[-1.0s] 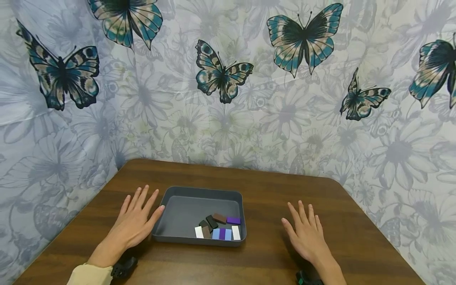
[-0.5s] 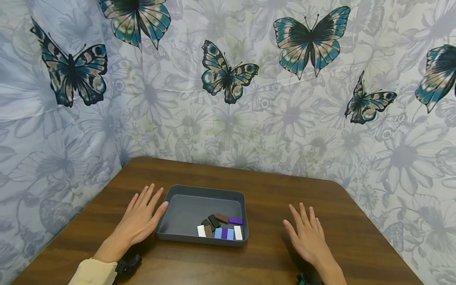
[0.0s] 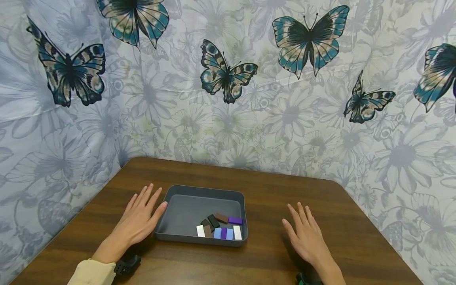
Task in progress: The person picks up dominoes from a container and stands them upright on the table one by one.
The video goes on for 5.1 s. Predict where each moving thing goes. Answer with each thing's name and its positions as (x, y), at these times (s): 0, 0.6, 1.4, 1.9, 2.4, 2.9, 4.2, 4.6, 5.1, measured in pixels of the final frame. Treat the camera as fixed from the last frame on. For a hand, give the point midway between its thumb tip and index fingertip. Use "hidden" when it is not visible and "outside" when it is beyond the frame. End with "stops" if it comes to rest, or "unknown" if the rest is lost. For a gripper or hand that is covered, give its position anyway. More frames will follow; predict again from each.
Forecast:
left hand: (162, 198) (162, 196) (173, 205) (176, 210) stops
right hand: (286, 214) (288, 210) (280, 214) (273, 213) (265, 210) (250, 212) (220, 215) (218, 215) (218, 219)

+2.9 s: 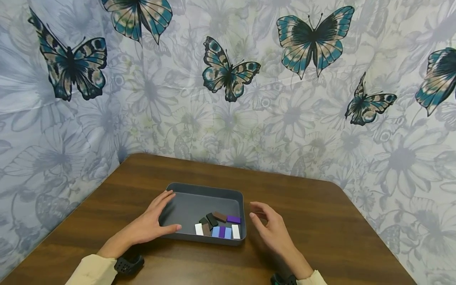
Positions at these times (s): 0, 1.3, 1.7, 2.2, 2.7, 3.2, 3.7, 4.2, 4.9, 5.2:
brown domino: (219, 216) (219, 216) (219, 216) (219, 216) (220, 215) (221, 213) (222, 213) (223, 211) (228, 208) (232, 207)
right hand: (250, 211) (219, 214) (218, 214) (217, 218) (217, 219) (219, 215) (219, 214) (220, 213) (225, 211) (228, 210)

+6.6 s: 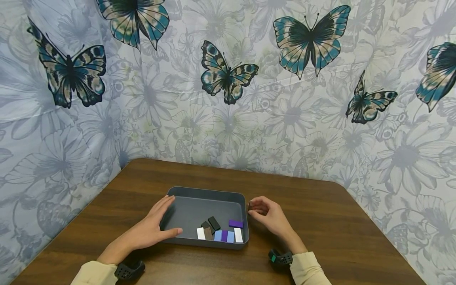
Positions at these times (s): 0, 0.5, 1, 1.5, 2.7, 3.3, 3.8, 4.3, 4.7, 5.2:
left hand: (176, 214) (175, 212) (172, 206) (168, 202) (166, 199) (167, 192) (170, 186) (173, 186) (170, 189) (174, 188)

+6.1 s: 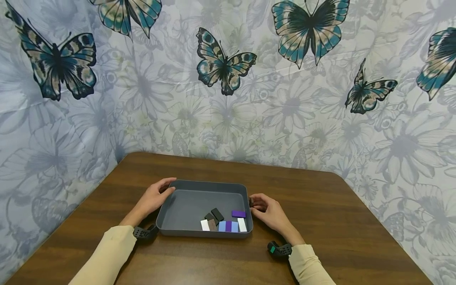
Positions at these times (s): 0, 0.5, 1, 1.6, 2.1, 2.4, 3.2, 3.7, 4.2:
right hand: (249, 205) (251, 198) (239, 201) (221, 213) (214, 215) stops

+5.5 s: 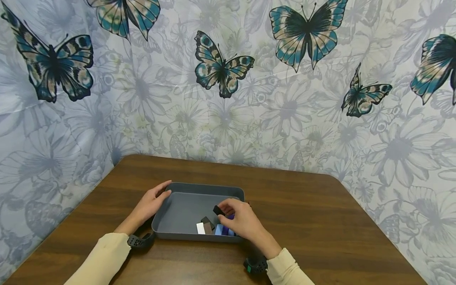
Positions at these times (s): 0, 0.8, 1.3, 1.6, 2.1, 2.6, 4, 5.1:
black domino: (218, 211) (222, 206) (232, 199) (239, 198) (253, 195) (258, 201) (254, 208) (255, 208)
right hand: (217, 215) (221, 211) (231, 204) (238, 201) (252, 199) (258, 203) (253, 211) (255, 201)

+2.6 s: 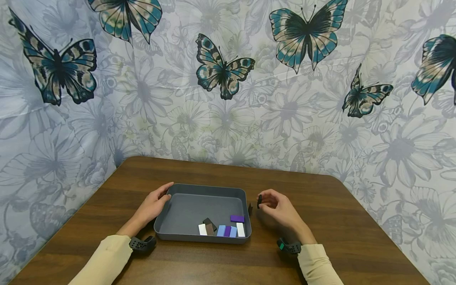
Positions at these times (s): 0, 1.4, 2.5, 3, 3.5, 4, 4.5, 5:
right hand: (259, 204) (254, 212) (257, 201) (246, 201) (234, 212) (223, 224) (221, 229) (221, 230)

